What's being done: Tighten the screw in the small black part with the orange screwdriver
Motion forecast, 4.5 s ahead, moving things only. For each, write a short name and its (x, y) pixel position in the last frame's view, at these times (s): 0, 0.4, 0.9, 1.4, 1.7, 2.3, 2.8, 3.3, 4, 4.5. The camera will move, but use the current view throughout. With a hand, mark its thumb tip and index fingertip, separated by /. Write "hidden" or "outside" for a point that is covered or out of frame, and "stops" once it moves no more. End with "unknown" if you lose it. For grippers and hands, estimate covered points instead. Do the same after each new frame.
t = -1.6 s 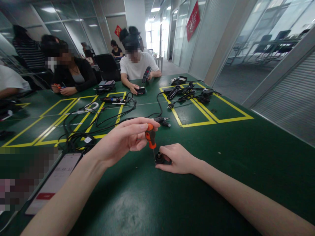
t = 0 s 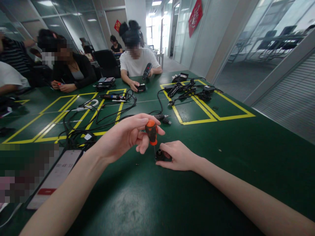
left hand: (151, 120)/(160, 125) (155, 124)/(160, 128) (156, 131)/(162, 122) (155, 125)/(161, 123) (154, 124)/(161, 126) (156, 129)/(158, 127) (153, 123)/(157, 124) (155, 125)/(156, 125) (155, 127)/(153, 126) (155, 120)/(157, 125)

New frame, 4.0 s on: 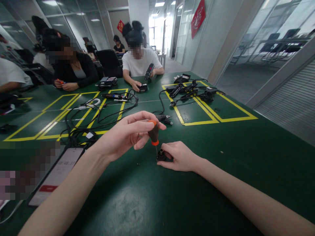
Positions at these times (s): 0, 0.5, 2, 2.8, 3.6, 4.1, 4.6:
left hand: (158, 127)/(156, 125) (158, 119)/(160, 124) (159, 124)/(164, 124) (160, 127)/(163, 118) (161, 131)/(161, 128) (161, 130)/(162, 126) (161, 129)/(162, 123)

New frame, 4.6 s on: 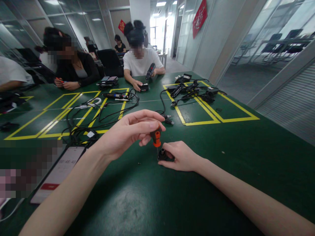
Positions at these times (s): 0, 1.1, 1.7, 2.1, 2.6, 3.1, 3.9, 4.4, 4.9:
left hand: (163, 128)/(164, 123) (167, 135)/(161, 125) (161, 122)/(165, 119) (162, 123)/(161, 128) (162, 126)/(161, 126) (159, 125)/(160, 122) (164, 130)/(161, 125) (161, 128)/(164, 125) (164, 131)/(159, 125)

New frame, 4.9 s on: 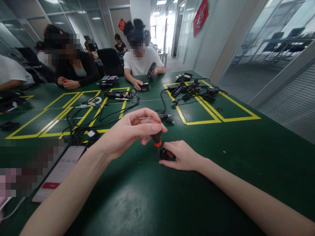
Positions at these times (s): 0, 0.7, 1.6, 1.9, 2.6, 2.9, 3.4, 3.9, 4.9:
orange and black screwdriver: (157, 141) (140, 157) (142, 162) (142, 162) (151, 131) (158, 133) (162, 136) (164, 136) (165, 136)
left hand: (166, 130)/(160, 124) (155, 141)/(152, 142) (158, 153)/(155, 151) (152, 155)/(154, 148) (155, 126)/(150, 113) (161, 127)/(155, 114) (166, 132)/(162, 116) (167, 135)/(165, 119) (173, 137)/(170, 121)
right hand: (159, 162)/(167, 156) (160, 160)/(160, 153) (161, 157)/(168, 156) unknown

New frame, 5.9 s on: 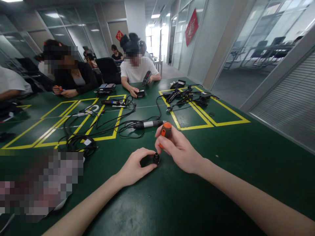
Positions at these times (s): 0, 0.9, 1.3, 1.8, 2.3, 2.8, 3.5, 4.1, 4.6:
orange and black screwdriver: (163, 139) (161, 139) (162, 141) (157, 148) (166, 140) (171, 143) (159, 139) (164, 140) (168, 137)
left hand: (155, 166)/(157, 158) (143, 173)/(142, 158) (150, 191)/(143, 177) (152, 178)/(148, 177) (139, 160)/(140, 164) (161, 171)/(159, 162) (157, 167)/(156, 159) stops
right hand: (157, 138)/(156, 141) (159, 134)/(155, 130) (162, 135)/(157, 134) (153, 143)/(152, 146) (169, 132)/(163, 135) (170, 125)/(168, 148) (157, 125)/(157, 137) (160, 124)/(161, 145) (162, 124)/(166, 145)

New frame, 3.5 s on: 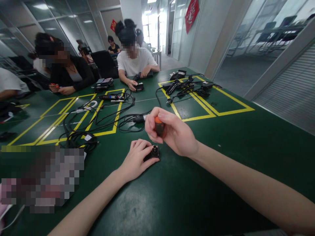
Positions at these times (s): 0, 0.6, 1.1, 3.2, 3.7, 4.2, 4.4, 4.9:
orange and black screwdriver: (159, 130) (164, 130) (168, 127) (169, 131) (170, 129) (169, 128) (166, 127) (165, 128)
right hand: (156, 115)/(157, 127) (159, 113)/(161, 136) (162, 113)/(166, 135) (163, 113)/(168, 137) (164, 110)/(169, 136) (165, 111)/(166, 128) (160, 109)/(163, 132) (160, 107)/(162, 133)

